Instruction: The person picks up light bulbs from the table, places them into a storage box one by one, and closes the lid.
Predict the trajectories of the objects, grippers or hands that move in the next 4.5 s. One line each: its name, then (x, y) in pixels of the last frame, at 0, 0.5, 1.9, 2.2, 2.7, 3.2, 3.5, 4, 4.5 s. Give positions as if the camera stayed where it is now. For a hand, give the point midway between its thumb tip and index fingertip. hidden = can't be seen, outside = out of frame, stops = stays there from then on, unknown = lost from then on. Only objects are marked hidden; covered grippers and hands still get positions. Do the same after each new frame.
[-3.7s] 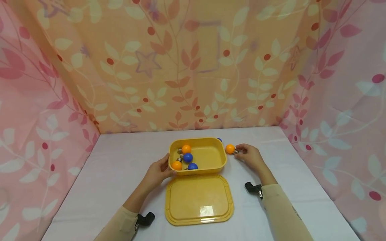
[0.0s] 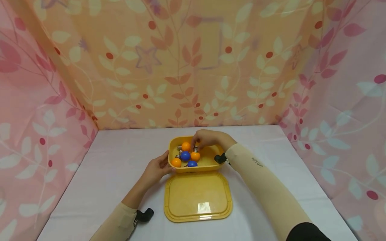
blue light bulb: hidden hidden (220, 138) (220, 138) (220, 138) (220, 138) (221, 138) (223, 139) (228, 140)
right hand: (194, 150) (190, 147) (218, 133) (224, 134) (224, 139) (221, 141) (220, 142) (220, 144) (228, 142)

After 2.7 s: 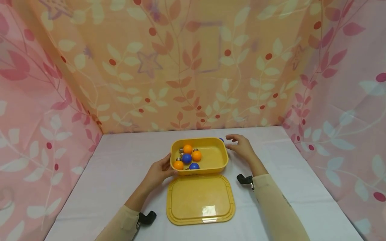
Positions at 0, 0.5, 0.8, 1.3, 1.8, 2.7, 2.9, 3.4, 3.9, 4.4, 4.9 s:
blue light bulb: (221, 140) (221, 140) (222, 140) (224, 141) (230, 141) (233, 137) (229, 139) (218, 137) (210, 138) (204, 144) (203, 147)
right hand: (225, 141) (223, 143) (221, 144) (222, 146) (230, 144) (233, 140) (230, 141) (218, 141) (208, 141) (205, 146) (204, 149)

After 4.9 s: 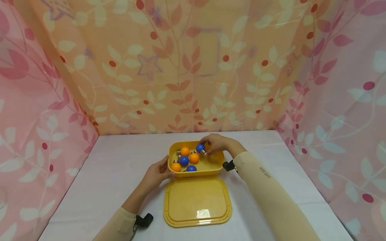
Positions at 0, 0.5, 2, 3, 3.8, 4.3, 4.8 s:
blue light bulb: (201, 149) (200, 151) (214, 154) stops
left hand: (171, 164) (171, 164) (170, 164) (165, 192) (168, 200) (168, 199) (168, 194)
right hand: (201, 151) (200, 154) (223, 152) (230, 184) (226, 193) (227, 193) (231, 190)

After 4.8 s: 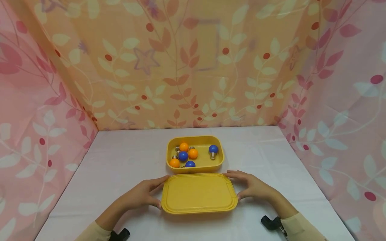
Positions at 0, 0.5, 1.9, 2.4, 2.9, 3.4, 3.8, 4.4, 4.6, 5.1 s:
yellow plastic lid: (199, 193) (200, 185) (198, 161) (200, 158) (200, 159) (199, 158) (199, 157) (198, 152) (197, 149) (195, 147)
left hand: (165, 190) (166, 184) (163, 164) (166, 163) (164, 168) (163, 167) (163, 166) (165, 160) (164, 157) (165, 154)
right hand: (229, 187) (230, 181) (233, 168) (236, 160) (236, 165) (235, 164) (234, 163) (230, 155) (228, 153) (225, 151)

